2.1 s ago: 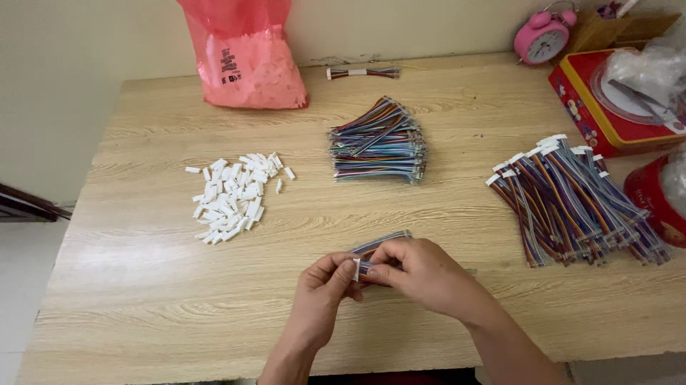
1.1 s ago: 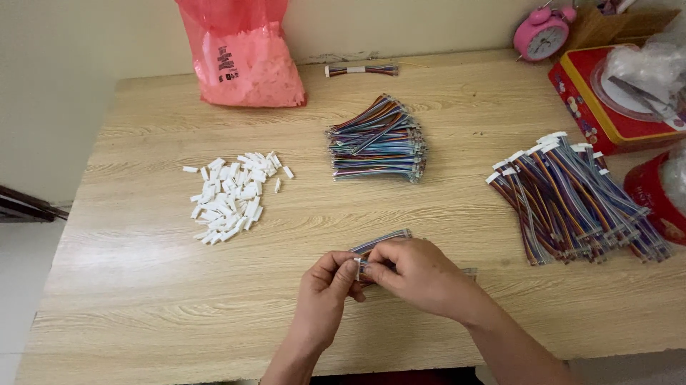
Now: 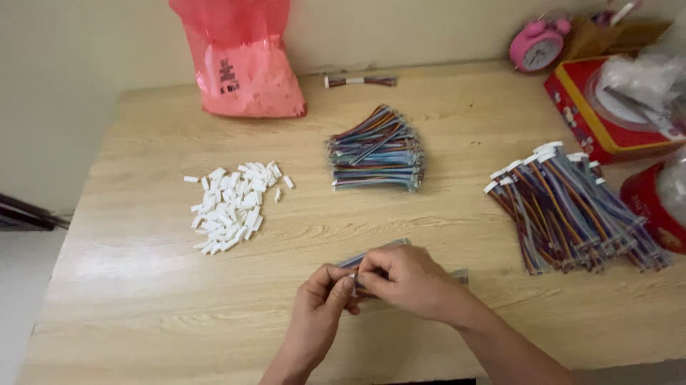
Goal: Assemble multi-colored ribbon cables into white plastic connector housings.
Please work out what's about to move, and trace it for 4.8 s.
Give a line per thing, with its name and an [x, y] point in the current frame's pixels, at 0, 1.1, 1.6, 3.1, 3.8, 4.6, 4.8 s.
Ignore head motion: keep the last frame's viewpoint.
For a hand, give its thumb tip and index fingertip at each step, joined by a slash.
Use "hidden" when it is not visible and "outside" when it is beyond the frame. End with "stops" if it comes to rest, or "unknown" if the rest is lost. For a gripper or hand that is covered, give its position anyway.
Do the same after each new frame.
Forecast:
multi-colored ribbon cable with white connector: [409, 281] hidden hidden [367, 303] stops
multi-colored ribbon cable: [376, 144] [371, 146] [381, 156] [318, 251] [363, 252] [357, 285] [360, 288]
right hand: [359, 279]/[369, 281] [388, 126]/[407, 117] [433, 139]/[420, 133] [378, 263]/[371, 268] [416, 256]/[407, 262] [354, 263]/[349, 253] [357, 267]/[350, 269]

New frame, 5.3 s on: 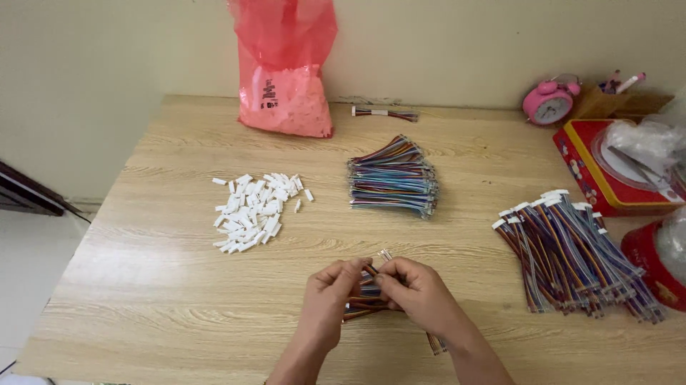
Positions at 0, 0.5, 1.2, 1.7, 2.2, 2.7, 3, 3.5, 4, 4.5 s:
multi-colored ribbon cable: [411, 297] [417, 298] [400, 281] [408, 271] [415, 276] [425, 293] [428, 296] [431, 296] stops
white plastic connector housing: [297, 205] [297, 205] [297, 205] hidden hidden hidden [366, 275] [362, 283] stops
left hand: [358, 264]/[370, 268] [365, 272]/[370, 279] [345, 262]/[355, 263] [305, 204]/[298, 206] [356, 258]/[360, 242] [377, 286]/[383, 261] [365, 283]/[369, 261] [357, 284]/[367, 263] [359, 288]/[369, 267] [360, 289]/[372, 268]
right hand: [379, 279]/[379, 285] [379, 290]/[380, 296] [372, 274]/[372, 279] [378, 261]/[379, 268] [386, 260]/[384, 269] [393, 279]/[390, 287] [394, 288]/[394, 297] [384, 302]/[392, 312] stops

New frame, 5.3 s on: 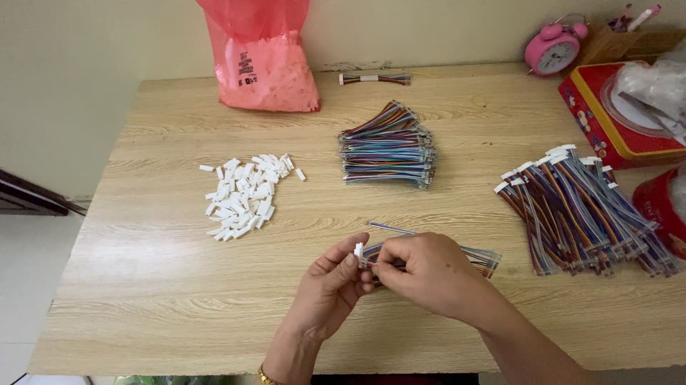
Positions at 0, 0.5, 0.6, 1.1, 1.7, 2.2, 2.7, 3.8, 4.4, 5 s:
left hand: [352, 256]/[365, 238] [353, 258]/[362, 237] [353, 259]/[361, 237] [352, 258]/[361, 237] [354, 261]/[360, 239] [354, 257]/[360, 235] [356, 256]/[366, 236] [363, 260]/[370, 239] stops

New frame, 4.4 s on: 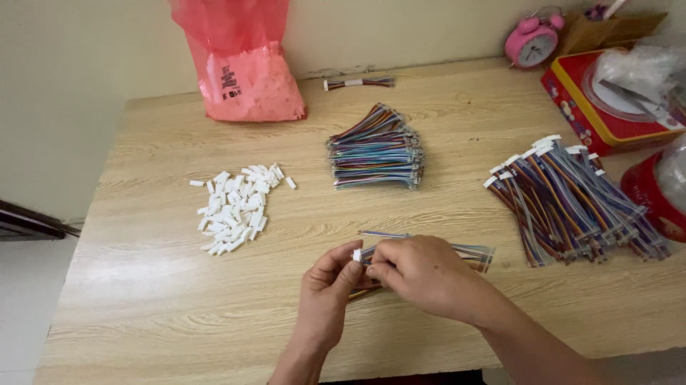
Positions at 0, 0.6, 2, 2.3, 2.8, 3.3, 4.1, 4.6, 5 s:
multi-colored ribbon cable: [427, 257] [424, 253] [374, 224] [354, 218] [338, 239] [328, 241] [361, 235] [366, 244] [383, 252]
white plastic connector housing: [357, 258] [360, 258] [325, 253] hidden hidden hidden hidden hidden hidden
left hand: [358, 267]/[361, 246] [358, 265]/[364, 247] [321, 248]/[321, 235] [358, 242]/[352, 231] [375, 241]/[379, 243] [379, 245]/[382, 238] [340, 231]/[346, 228] [342, 239]/[350, 249] [354, 244]/[363, 246]
right hand: [372, 271]/[383, 267] [372, 271]/[385, 273] [417, 225]/[410, 229] [400, 227]/[396, 235] [389, 246]/[385, 241] [390, 242]/[385, 243] [419, 242]/[413, 243] [394, 240]/[393, 224] [368, 248]/[370, 255]

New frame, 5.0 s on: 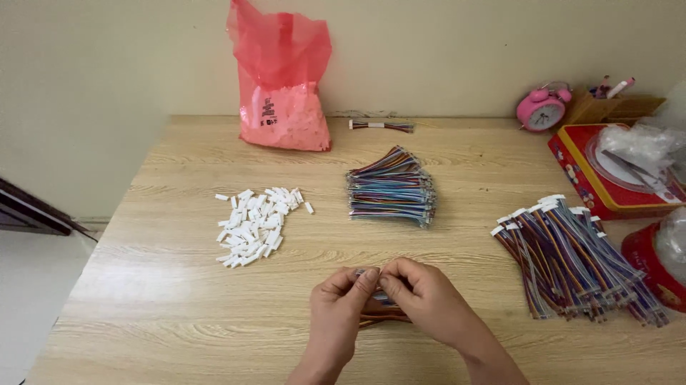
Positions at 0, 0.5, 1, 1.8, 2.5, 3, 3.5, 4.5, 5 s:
multi-colored ribbon cable: [397, 286] [413, 305] [417, 305] [424, 319] [421, 315] [422, 314] [415, 313] stops
white plastic connector housing: hidden hidden [365, 328] [381, 367] [377, 343] [371, 346] [357, 329] [360, 303] [364, 304]
left hand: [370, 274]/[377, 278] [368, 281]/[377, 282] [358, 274]/[374, 276] [367, 282]/[376, 292] [368, 283]/[375, 288] [348, 279]/[351, 267] [351, 311]/[359, 312] [355, 298]/[362, 301] [357, 296]/[366, 300]
right hand: [383, 280]/[384, 287] [388, 299]/[394, 305] [386, 286]/[387, 290] [388, 292]/[394, 301] [385, 291]/[384, 296] [389, 283]/[390, 290] [402, 279]/[398, 285] [387, 298]/[391, 303] [382, 307]/[391, 312]

